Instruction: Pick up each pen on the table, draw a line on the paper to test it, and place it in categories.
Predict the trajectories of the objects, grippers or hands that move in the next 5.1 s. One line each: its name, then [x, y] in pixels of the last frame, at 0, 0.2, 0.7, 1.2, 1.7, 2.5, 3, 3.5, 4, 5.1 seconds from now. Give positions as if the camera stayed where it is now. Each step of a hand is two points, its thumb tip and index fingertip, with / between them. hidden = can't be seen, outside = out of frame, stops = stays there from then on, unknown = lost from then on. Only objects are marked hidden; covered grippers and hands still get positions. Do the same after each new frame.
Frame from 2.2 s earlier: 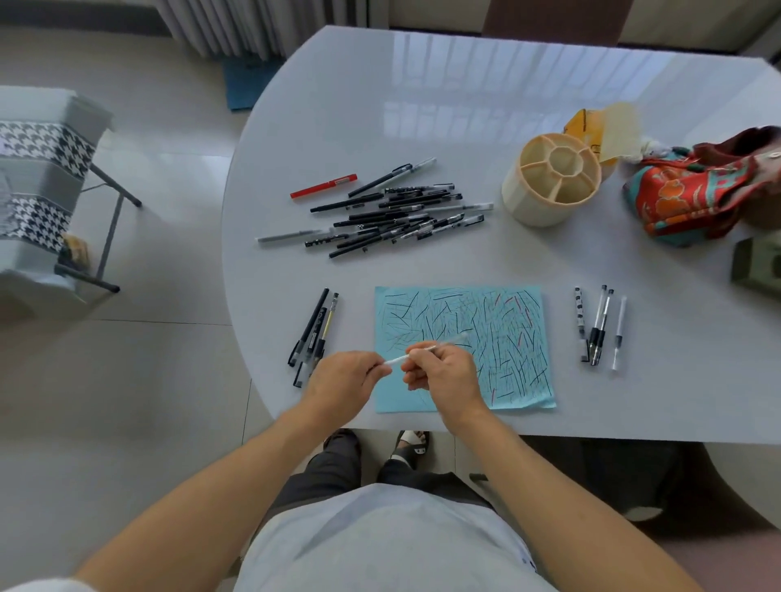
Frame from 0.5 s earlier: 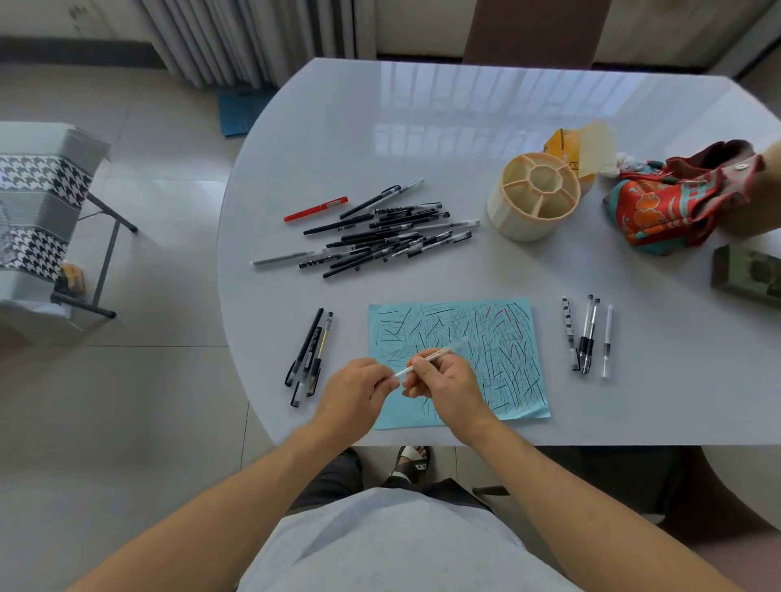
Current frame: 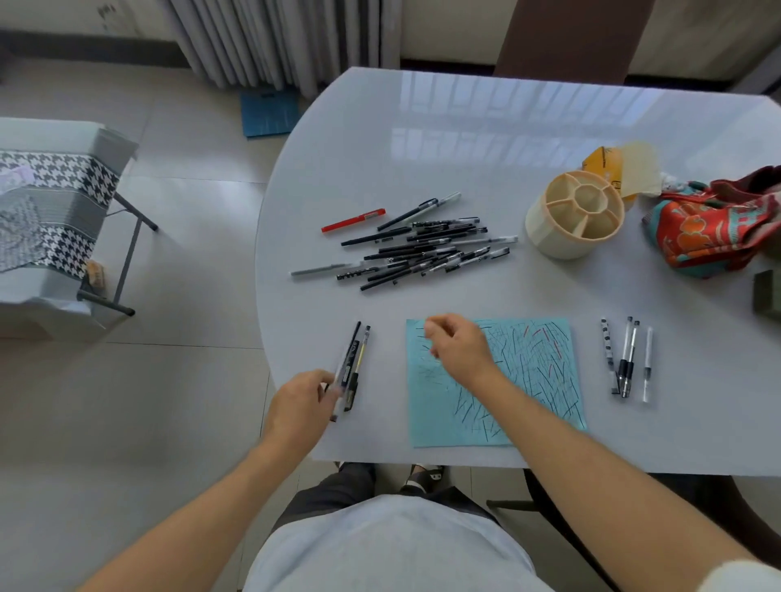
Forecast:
translucent white pen: [340, 364] [324, 354] [328, 361] stops
white pen with black ends: [478, 258] [478, 258] [466, 272] [462, 354] [485, 393] [458, 391] [488, 386] [490, 393] [596, 346] [605, 358]
clear pen with black grip: [458, 259] [458, 259] [458, 259] [458, 259] [458, 259] [458, 259] [458, 259] [458, 259] [458, 259] [499, 305]
left hand: [334, 384]/[332, 382] [313, 384]/[307, 376] [317, 378]/[315, 364] [438, 374]/[438, 358] [445, 404]/[438, 407] [426, 424]/[423, 418] [431, 406]/[425, 401] [447, 408]/[443, 408] [422, 408]/[425, 376] [424, 404]/[430, 373]
right hand: [428, 324]/[425, 324] [460, 282]/[455, 270] [477, 276]/[465, 270] [468, 351]/[472, 350] [466, 392]/[464, 405] [437, 389]/[439, 389] [468, 388]/[467, 389] [468, 391]/[466, 397] [596, 355]/[595, 346] [488, 328]/[487, 321]

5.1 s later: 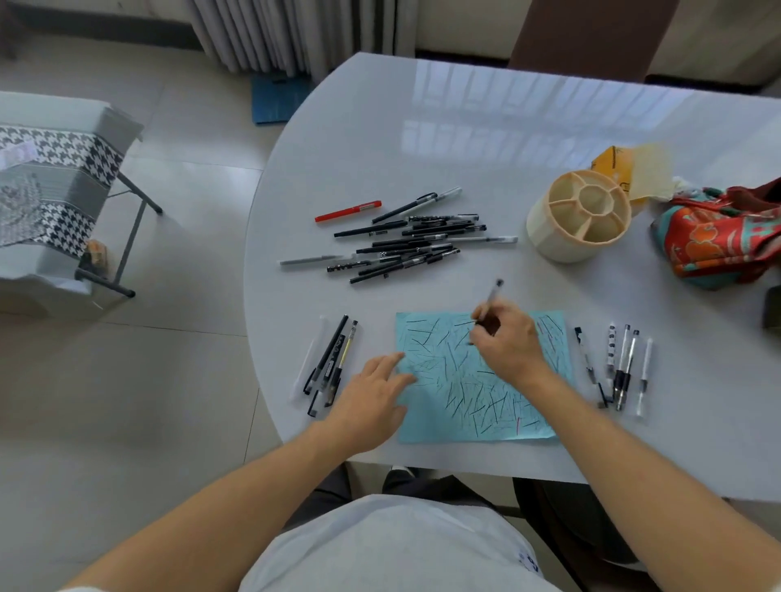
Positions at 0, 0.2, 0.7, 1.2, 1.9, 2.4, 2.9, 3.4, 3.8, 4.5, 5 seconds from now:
clear pen with black grip: [488, 306] [477, 366] [479, 378] [465, 375] [454, 383] [478, 384] [468, 401] [408, 358] [304, 339] [305, 348] [305, 348]
black pen with clear cap: [384, 270] [384, 270] [384, 270] [384, 270] [384, 270] [384, 270] [384, 270] [384, 270] [384, 270] [435, 325] [500, 375]
left hand: [404, 404]/[414, 373] [435, 401]/[440, 380] [441, 394]/[427, 404] [425, 390]/[412, 396] [416, 427]/[409, 427] [415, 423]/[409, 420] [432, 417]/[425, 421] [387, 389]/[381, 402] [293, 370]/[288, 364] [380, 375]/[381, 360] [402, 424]/[392, 432]
right hand: [476, 329]/[475, 322] [461, 371]/[458, 371] [467, 373]/[460, 389] [453, 369]/[445, 387] [438, 383]/[431, 382] [462, 387]/[456, 386] [456, 403]/[455, 408] [413, 359]/[414, 369] [418, 270]/[404, 261] [419, 345]/[423, 346] [471, 373]/[466, 386]

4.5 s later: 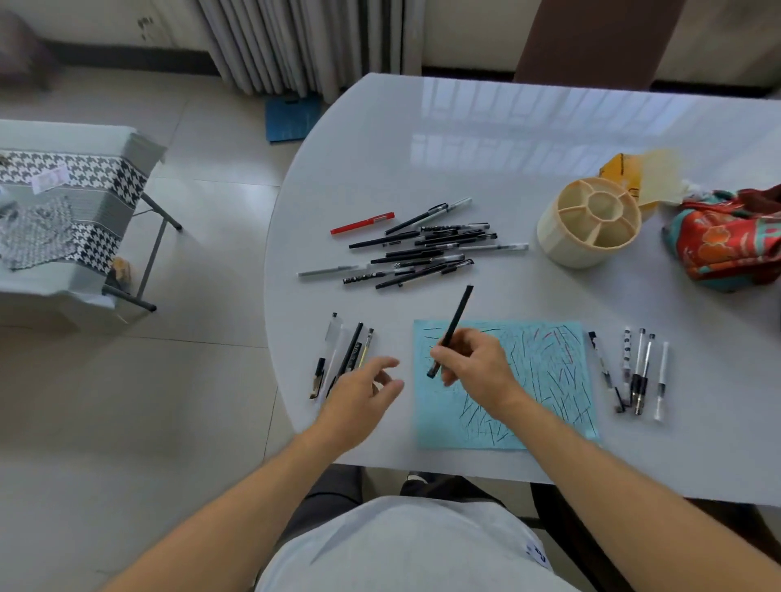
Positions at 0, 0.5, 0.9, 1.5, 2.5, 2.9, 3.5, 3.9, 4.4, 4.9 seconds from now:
black pen with clear cap: [450, 331] [514, 379] [458, 379] [505, 391] [592, 361] [605, 341] [600, 355] stops
clear pen with black grip: [439, 271] [439, 271] [439, 271] [439, 271] [439, 271] [439, 271] [442, 265] [437, 292] [492, 376] [490, 378]
left hand: [398, 380]/[398, 366] [419, 429]/[410, 437] [434, 438]/[428, 434] [437, 421]/[434, 420] [455, 405]/[456, 376] [411, 406]/[419, 381] [406, 407]/[417, 383] [408, 409]/[419, 382] [454, 405]/[461, 410] [429, 422]/[425, 417]
right hand: [435, 350]/[439, 351] [487, 378]/[482, 391] [440, 380]/[439, 379] [484, 389]/[484, 395] [572, 355]/[571, 365] [600, 353]/[599, 340] [465, 288]/[448, 273] [461, 294]/[449, 283] [477, 387]/[471, 387] [472, 378]/[466, 379]

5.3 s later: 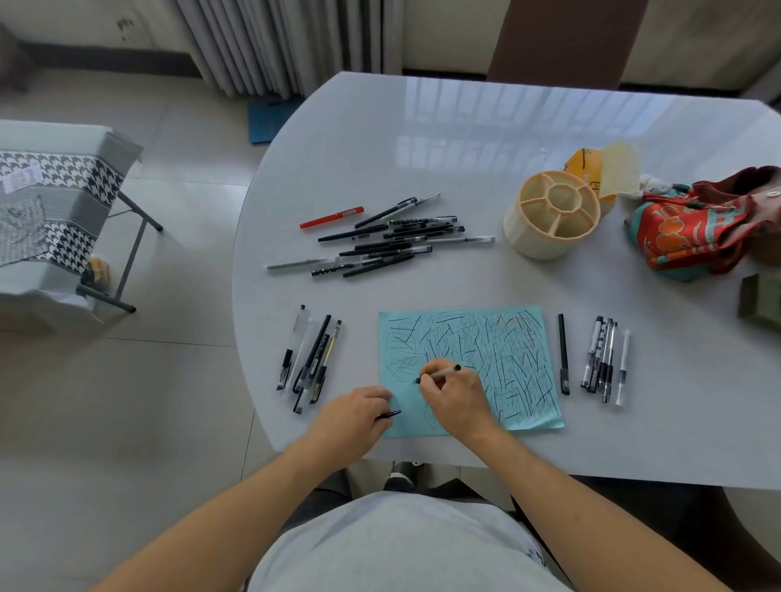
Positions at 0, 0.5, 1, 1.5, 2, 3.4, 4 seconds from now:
clear pen with black grip: [438, 373] [450, 386] [420, 367] [297, 339] [313, 335] [309, 350] [309, 350]
solid black pen: [378, 265] [378, 265] [378, 265] [376, 266] [408, 272] [433, 386] [444, 386]
left hand: [391, 416]/[388, 415] [408, 409]/[404, 411] [393, 391]/[390, 398] [285, 366]/[282, 364] [307, 360]/[302, 353] [398, 420]/[391, 417] [410, 406]/[406, 403]
right hand: [423, 378]/[420, 385] [436, 391]/[434, 392] [406, 371]/[405, 375] [403, 267]/[390, 258] [408, 293]/[408, 287] [416, 394]/[411, 386] [437, 386]/[431, 392]

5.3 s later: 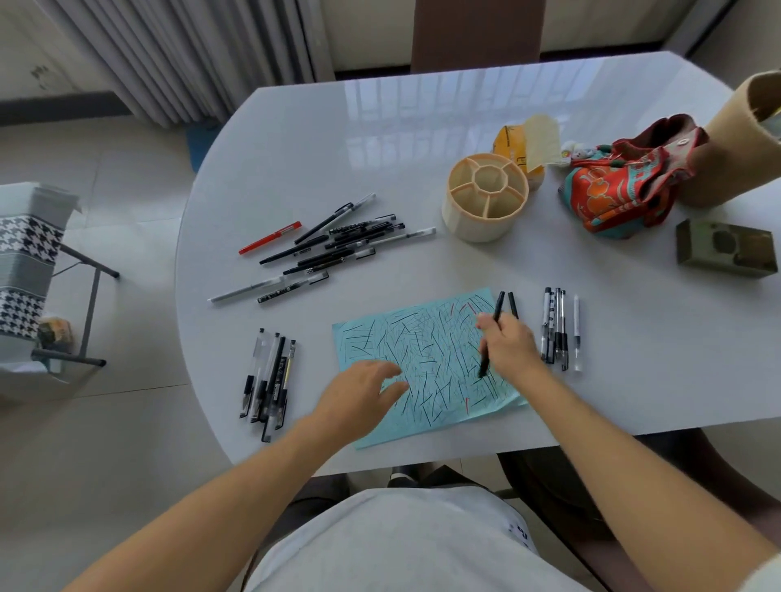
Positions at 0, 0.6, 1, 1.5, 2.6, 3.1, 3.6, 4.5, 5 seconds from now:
solid black pen: [491, 334] [529, 308] stops
gray pen: [404, 236] [404, 236] [395, 258] [393, 349] [376, 387] [384, 381] [386, 386] [454, 346] [470, 333]
left hand: [405, 381]/[399, 368] [346, 410]/[350, 388] [337, 412]/[347, 388] [366, 391]/[371, 382] [360, 434]/[357, 435] [361, 430]/[357, 429] [359, 416]/[353, 425] [382, 395]/[379, 377] [339, 414]/[349, 398]
right hand: [482, 312]/[479, 329] [439, 273]/[433, 260] [413, 257]/[405, 247] [387, 355]/[386, 356] [363, 392]/[362, 393] [373, 389]/[371, 389] [376, 388]/[376, 392] [449, 340]/[441, 343] [475, 306]/[476, 289]

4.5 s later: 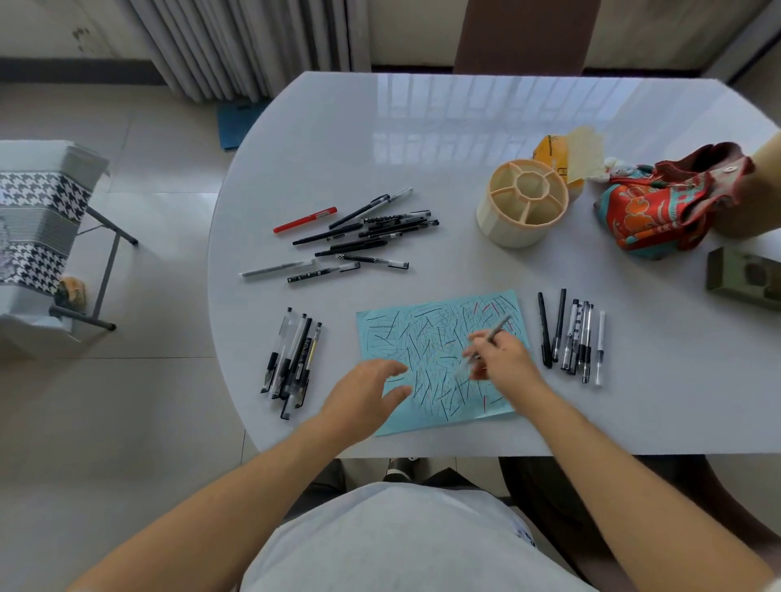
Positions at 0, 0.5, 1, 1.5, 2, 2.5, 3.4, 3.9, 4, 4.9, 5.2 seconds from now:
gray pen: [483, 345] [500, 334] [518, 321] stops
black patterned pen: [375, 260] [375, 260] [368, 268] [415, 363] [458, 344] [409, 371] [412, 378] [459, 333] [499, 325] [536, 322] [536, 322]
black pen with white lettering: [323, 272] [323, 272] [323, 272] [323, 272] [323, 272] [323, 272] [323, 272] [323, 272] [323, 272] [312, 282] [351, 282]
left hand: [407, 386]/[404, 368] [360, 400]/[370, 386] [353, 404]/[367, 387] [392, 393]/[388, 403] [367, 392]/[354, 409] [379, 415]/[376, 416] [386, 398]/[378, 411] [381, 389]/[381, 368] [369, 397]/[374, 374] [351, 407]/[366, 381] [352, 405]/[367, 380]
right hand: [475, 339]/[467, 342] [504, 310]/[506, 293] [387, 278]/[381, 268] [407, 370]/[400, 374] [443, 346]/[437, 357] [396, 376]/[390, 372] [405, 385]/[403, 386] [457, 332]/[453, 327] [496, 322]/[498, 317] [343, 289]/[334, 279] [366, 297]/[365, 290]

